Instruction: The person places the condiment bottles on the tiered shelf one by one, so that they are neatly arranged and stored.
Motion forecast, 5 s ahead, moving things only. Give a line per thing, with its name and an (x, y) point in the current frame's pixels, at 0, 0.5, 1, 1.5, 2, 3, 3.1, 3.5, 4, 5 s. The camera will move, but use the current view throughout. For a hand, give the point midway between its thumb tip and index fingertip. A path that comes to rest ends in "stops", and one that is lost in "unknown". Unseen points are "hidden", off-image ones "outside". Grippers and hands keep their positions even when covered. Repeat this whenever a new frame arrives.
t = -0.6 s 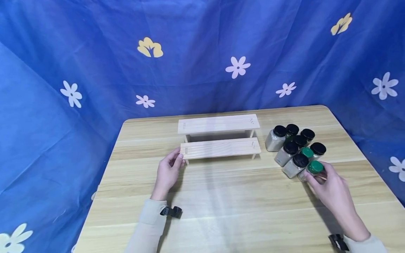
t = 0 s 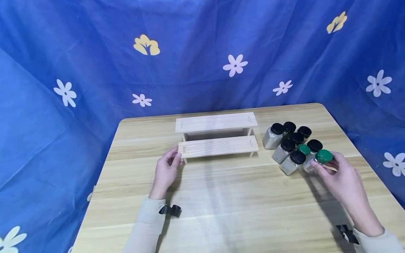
small green-capped spice bottle: (318, 161) (313, 141) (270, 123) (227, 114) (194, 115) (183, 116) stops
right hand: (309, 159) (302, 139) (259, 124) (215, 113) (180, 112) (178, 114) (184, 114) (224, 118) (277, 127) (303, 151)

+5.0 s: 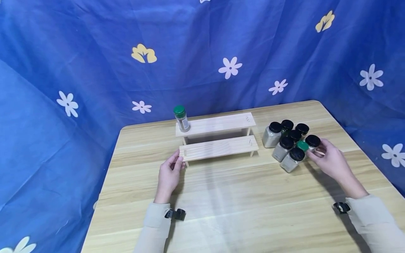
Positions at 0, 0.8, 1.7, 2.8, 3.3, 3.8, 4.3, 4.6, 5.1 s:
black-capped jar of pale greenish powder: (311, 144) (321, 135) (284, 110) (206, 117) (200, 117) stops
right hand: (301, 147) (315, 134) (275, 109) (194, 115) (188, 114) (201, 114) (247, 123) (274, 133) (294, 150)

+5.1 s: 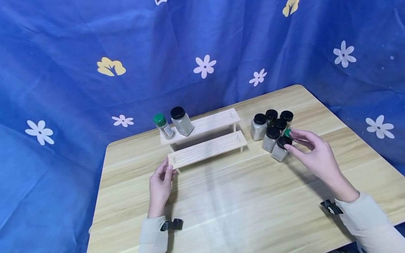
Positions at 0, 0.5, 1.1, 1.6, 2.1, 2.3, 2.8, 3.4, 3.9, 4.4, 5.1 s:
black-capped jar of grey powder: (282, 148) (281, 149) (281, 147) (259, 129) (223, 114) (212, 115) (200, 116) stops
right hand: (279, 140) (273, 146) (272, 144) (251, 125) (213, 111) (200, 111) (187, 112) (190, 111) (226, 109) (277, 116) (279, 137)

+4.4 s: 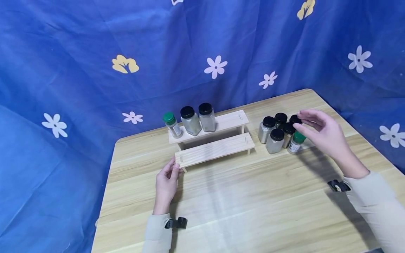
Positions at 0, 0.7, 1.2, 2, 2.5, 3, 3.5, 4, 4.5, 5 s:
small green-capped spice bottle: (296, 143) (297, 142) (303, 135) (274, 111) (231, 109) (222, 114) stops
right hand: (287, 120) (288, 141) (294, 133) (265, 108) (220, 106) (210, 111) (220, 110) (262, 105) (289, 116) (290, 126)

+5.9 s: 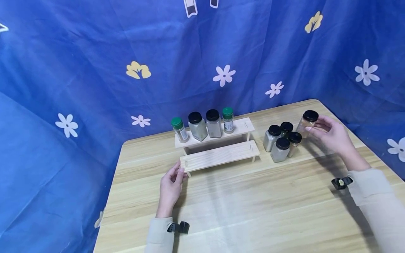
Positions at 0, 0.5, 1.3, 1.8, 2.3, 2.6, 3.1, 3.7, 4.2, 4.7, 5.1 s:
black-capped jar of orange-tan powder: (306, 124) (292, 107) (244, 116) stops
black-capped jar of brown powder: (293, 144) (293, 144) (293, 144) (293, 144) (293, 144) (293, 144) (295, 141) (297, 141) (310, 126) (288, 125) (254, 133)
right hand: (300, 124) (285, 107) (235, 113) (238, 112) (269, 114) (285, 124) (284, 143) (287, 143) (300, 128) (279, 127) (245, 135)

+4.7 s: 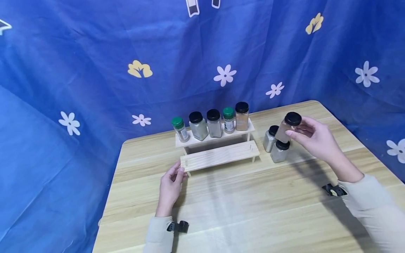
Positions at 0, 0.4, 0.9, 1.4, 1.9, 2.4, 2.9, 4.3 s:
black-capped jar of brown powder: (288, 127) (255, 134) (214, 145) (193, 154) stops
right hand: (279, 128) (246, 135) (203, 145) (181, 154) (179, 153) (204, 144) (256, 134) (272, 148)

